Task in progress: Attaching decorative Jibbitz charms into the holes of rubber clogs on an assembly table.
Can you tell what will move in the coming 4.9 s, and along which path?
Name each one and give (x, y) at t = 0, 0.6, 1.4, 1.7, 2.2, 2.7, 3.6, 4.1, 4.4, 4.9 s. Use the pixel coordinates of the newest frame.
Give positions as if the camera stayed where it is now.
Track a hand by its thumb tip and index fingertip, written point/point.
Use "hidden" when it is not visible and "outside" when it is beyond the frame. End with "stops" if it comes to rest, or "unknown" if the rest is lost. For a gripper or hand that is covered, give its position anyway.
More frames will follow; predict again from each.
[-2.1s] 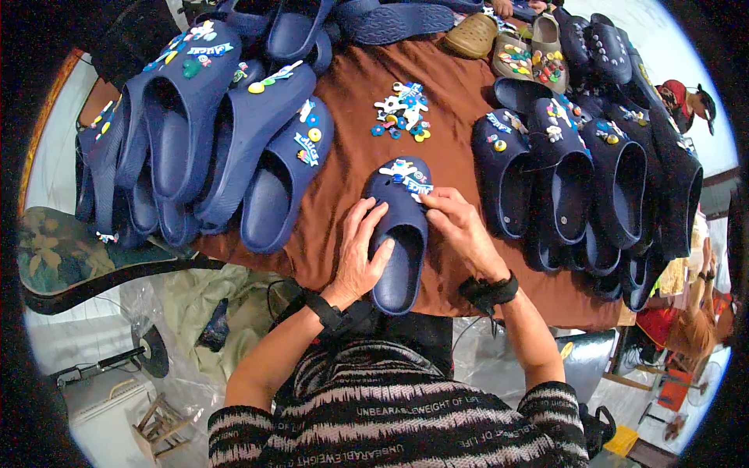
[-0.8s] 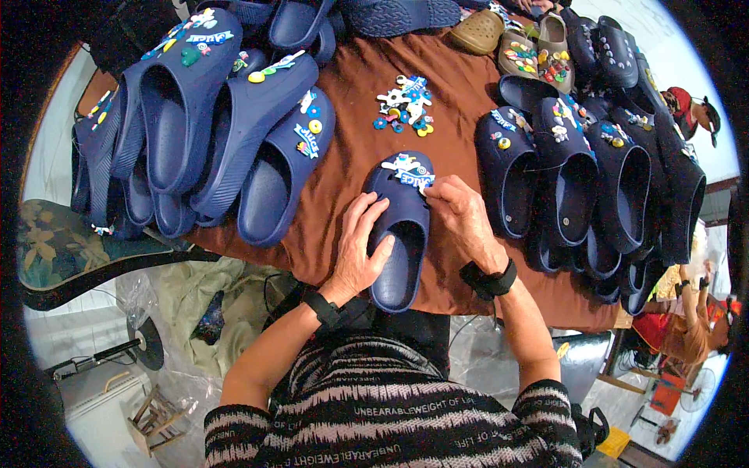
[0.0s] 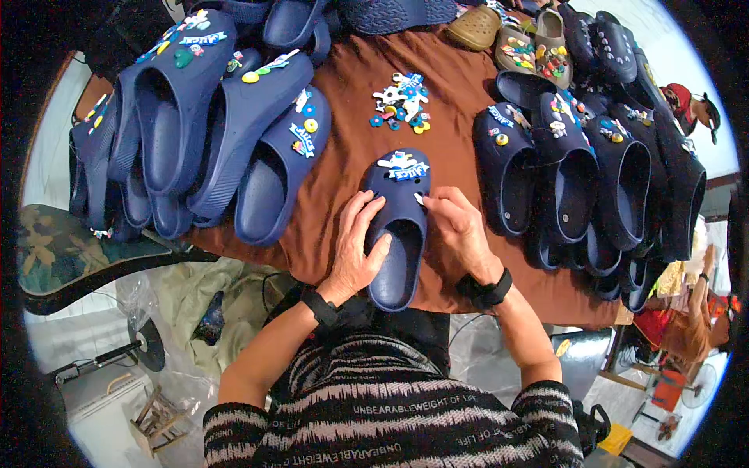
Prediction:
left hand: (387, 239)/(381, 201) (386, 238)/(381, 201) (415, 216)/(404, 176) (419, 214)/(402, 176) (421, 215)/(403, 177) (421, 215)/(398, 171) (416, 213)/(403, 181) (403, 224)/(392, 189) stops
right hand: (434, 214)/(426, 202) (425, 206)/(422, 198) (420, 167)/(430, 163) (433, 161)/(434, 165) (421, 182)/(428, 184) (422, 186)/(439, 177) (417, 170)/(424, 162) (419, 132)/(424, 116) (416, 131)/(416, 117) (423, 113)/(419, 113)

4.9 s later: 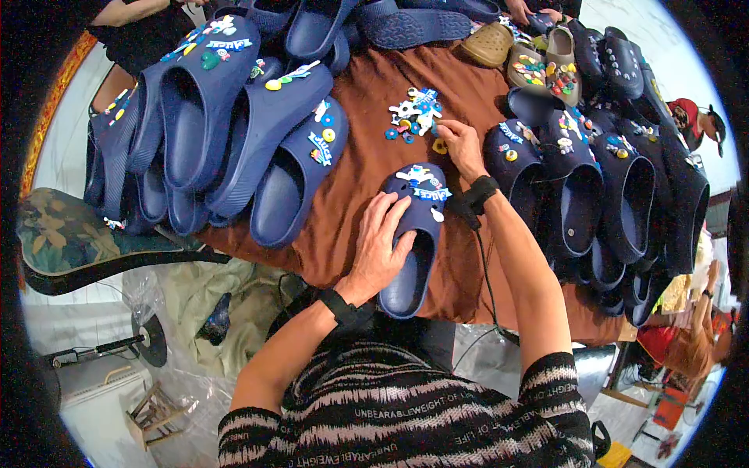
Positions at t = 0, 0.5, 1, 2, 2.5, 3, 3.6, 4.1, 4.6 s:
round blue charm: (435, 131) (459, 186) (444, 203) (435, 205) stops
left hand: (414, 233)/(409, 199) (417, 237)/(413, 199) (418, 231)/(434, 204) (418, 230)/(432, 214) (416, 230)/(433, 214) (417, 230)/(443, 203) (417, 228)/(444, 194) (417, 229)/(448, 194) (415, 228)/(435, 191)
right hand: (442, 128)/(439, 127) (463, 182)/(458, 184) (449, 199)/(447, 202) (430, 207)/(448, 211) (444, 196)/(445, 214) (434, 203)/(441, 218) (440, 219)/(444, 218) (440, 205)/(450, 225) (444, 202)/(449, 222)

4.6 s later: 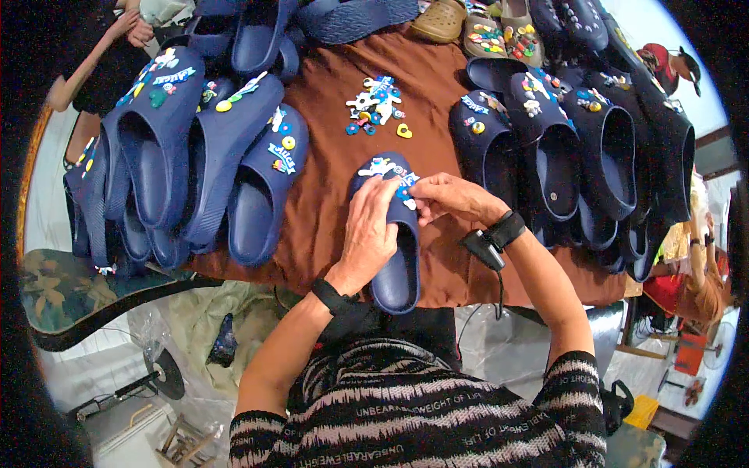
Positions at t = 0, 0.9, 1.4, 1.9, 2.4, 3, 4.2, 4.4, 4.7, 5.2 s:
round blue charm: (404, 193) (398, 192) (401, 192) (405, 192) (392, 231) stops
left hand: (385, 221)/(396, 180) (388, 221)/(393, 178) (389, 222)/(388, 175) (389, 219)/(392, 175) (385, 220)/(399, 185) (379, 216)/(403, 190) (377, 220)/(402, 193) (384, 218)/(393, 180) (365, 244)/(350, 210) (374, 251)/(361, 222)
right hand: (410, 188)/(420, 207) (409, 194)/(408, 188) (407, 199)/(398, 192) (416, 197)/(407, 191) (410, 205)/(411, 200) (416, 199)/(413, 193) (417, 217)/(408, 201) (418, 217)/(411, 204) (429, 184)/(423, 175) (405, 135)/(406, 121)

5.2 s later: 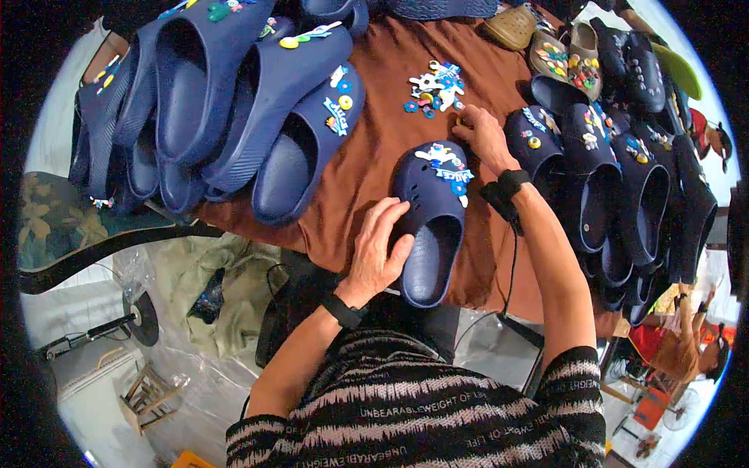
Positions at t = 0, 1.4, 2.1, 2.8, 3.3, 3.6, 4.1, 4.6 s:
navy clog with charms: (431, 220) (423, 235) (409, 228) stops
yellow heart charm: (459, 122) (431, 183) (438, 182) (440, 188) (441, 194) (439, 185) (440, 190) (438, 196)
left hand: (412, 237)/(404, 204) (396, 233)/(406, 204) (405, 249)/(398, 231) (443, 241)/(428, 193) stops
right hand: (457, 127)/(461, 114) (435, 178)/(431, 176) (441, 177)/(441, 179) (441, 192)/(442, 181) (444, 192)/(446, 174) (444, 190)/(447, 181) (442, 192)/(436, 187) (442, 194)/(439, 178)

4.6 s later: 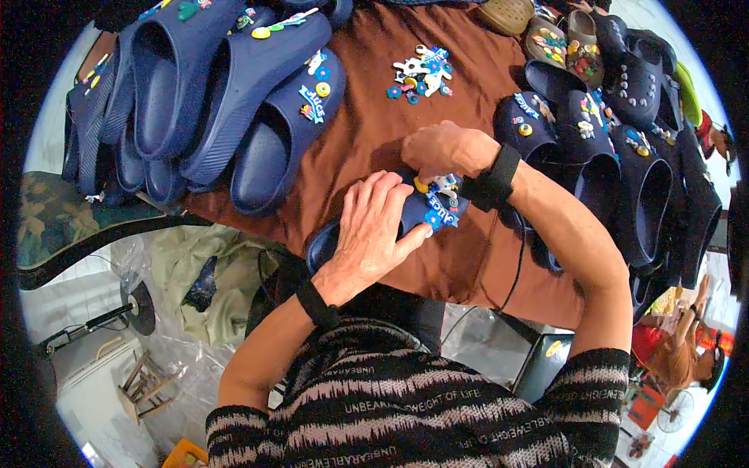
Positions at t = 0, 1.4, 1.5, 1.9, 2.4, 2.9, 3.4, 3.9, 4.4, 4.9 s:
yellow heart charm: (420, 185) (392, 154) (395, 152) (410, 163) (396, 180) (394, 188) (397, 182) stops
left hand: (423, 230)/(408, 186) (421, 227)/(407, 188) (421, 227)/(407, 187) (415, 229)/(393, 179) stops
right hand: (426, 182)/(423, 166) (399, 156)/(399, 144) (402, 156)/(402, 143) (423, 167)/(421, 157) (412, 183)/(408, 177) (414, 186)/(404, 184) (407, 187)/(394, 180) (404, 188)/(398, 180) (402, 189)/(384, 180) (401, 186)/(388, 177)

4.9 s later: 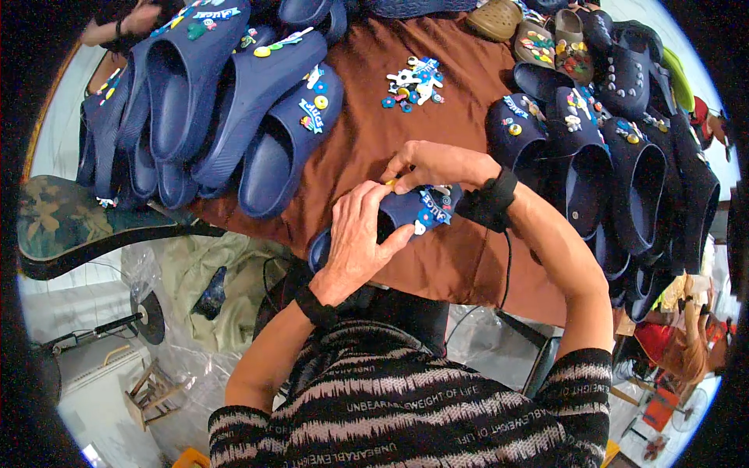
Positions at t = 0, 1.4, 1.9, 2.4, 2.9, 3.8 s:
round blue charm: (389, 102) (424, 128) (411, 165) (417, 175) (422, 185) (425, 187)
right hand: (397, 190)/(385, 183) (431, 124)/(427, 134) (423, 167)/(420, 162) (428, 189)/(428, 182) (429, 191)/(424, 177) (425, 196)/(415, 173)

